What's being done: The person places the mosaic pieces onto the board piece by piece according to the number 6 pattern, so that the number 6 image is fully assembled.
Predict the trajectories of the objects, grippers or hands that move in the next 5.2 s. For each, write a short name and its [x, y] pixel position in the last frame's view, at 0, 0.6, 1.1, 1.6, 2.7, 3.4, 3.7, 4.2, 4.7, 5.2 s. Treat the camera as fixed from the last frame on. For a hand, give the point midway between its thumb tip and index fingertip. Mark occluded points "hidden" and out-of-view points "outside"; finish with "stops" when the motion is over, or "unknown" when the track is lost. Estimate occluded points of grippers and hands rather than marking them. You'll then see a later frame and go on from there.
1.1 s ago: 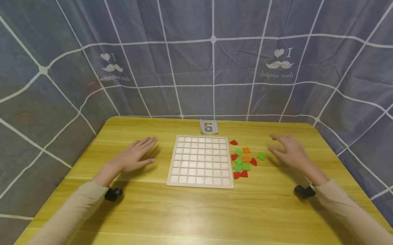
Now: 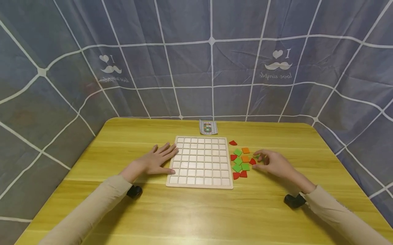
red quarter-circle mosaic tile: [252, 162] [252, 162] [253, 162] [253, 162] [253, 160] [250, 155] [243, 151] [230, 148] [220, 145] [211, 143]
right hand: [251, 161] [252, 164] [253, 164] [251, 163] [250, 162] [246, 156] [240, 153] [227, 150] [216, 147] [207, 145]

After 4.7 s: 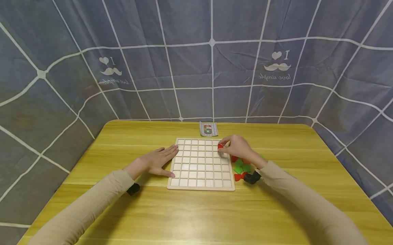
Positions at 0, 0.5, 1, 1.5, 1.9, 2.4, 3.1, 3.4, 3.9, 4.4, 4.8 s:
red quarter-circle mosaic tile: [220, 146] [212, 145] [208, 146] stops
right hand: [216, 148] [207, 147] [204, 148] [204, 149] [204, 149] [207, 147] [228, 146] [237, 147] [247, 152] stops

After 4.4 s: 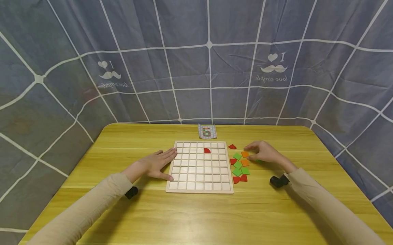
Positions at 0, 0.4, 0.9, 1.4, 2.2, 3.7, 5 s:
orange square mosaic tile: [245, 154] [245, 154] [246, 153] [244, 151] [235, 146] [203, 147] [200, 149]
right hand: [244, 154] [243, 155] [244, 155] [243, 152] [233, 148] [200, 149] [198, 151]

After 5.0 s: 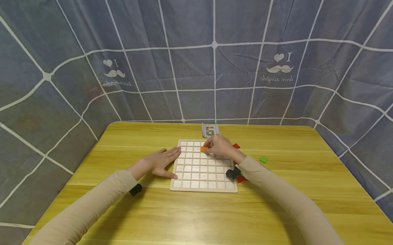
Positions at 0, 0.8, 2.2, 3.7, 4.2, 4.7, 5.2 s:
red quarter-circle mosaic tile: [236, 146] [236, 146] [236, 146] [237, 149] [237, 148] [233, 146] [222, 146]
right hand: [201, 150] [208, 145] [234, 147] [235, 148] [236, 149] [232, 147] [221, 147]

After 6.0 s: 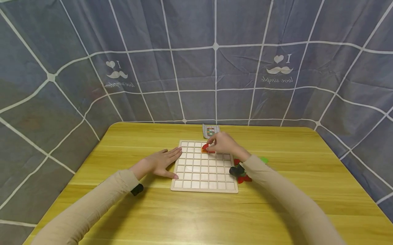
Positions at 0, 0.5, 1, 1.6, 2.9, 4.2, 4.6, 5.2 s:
red quarter-circle mosaic tile: [206, 146] [200, 148] [198, 149] [198, 149] [199, 152] stops
right hand: [205, 147] [198, 149] [197, 150] [197, 150] [201, 147] [238, 154] [242, 159] [243, 158]

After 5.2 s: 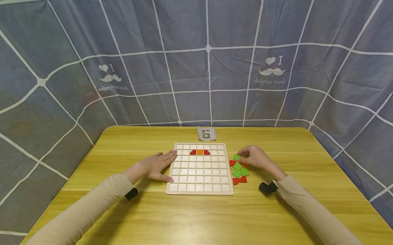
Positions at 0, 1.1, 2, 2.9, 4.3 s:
green square mosaic tile: [236, 157] [233, 154] [211, 153] [194, 155] [192, 158]
right hand: [236, 158] [232, 155] [209, 154] [193, 157] [193, 158]

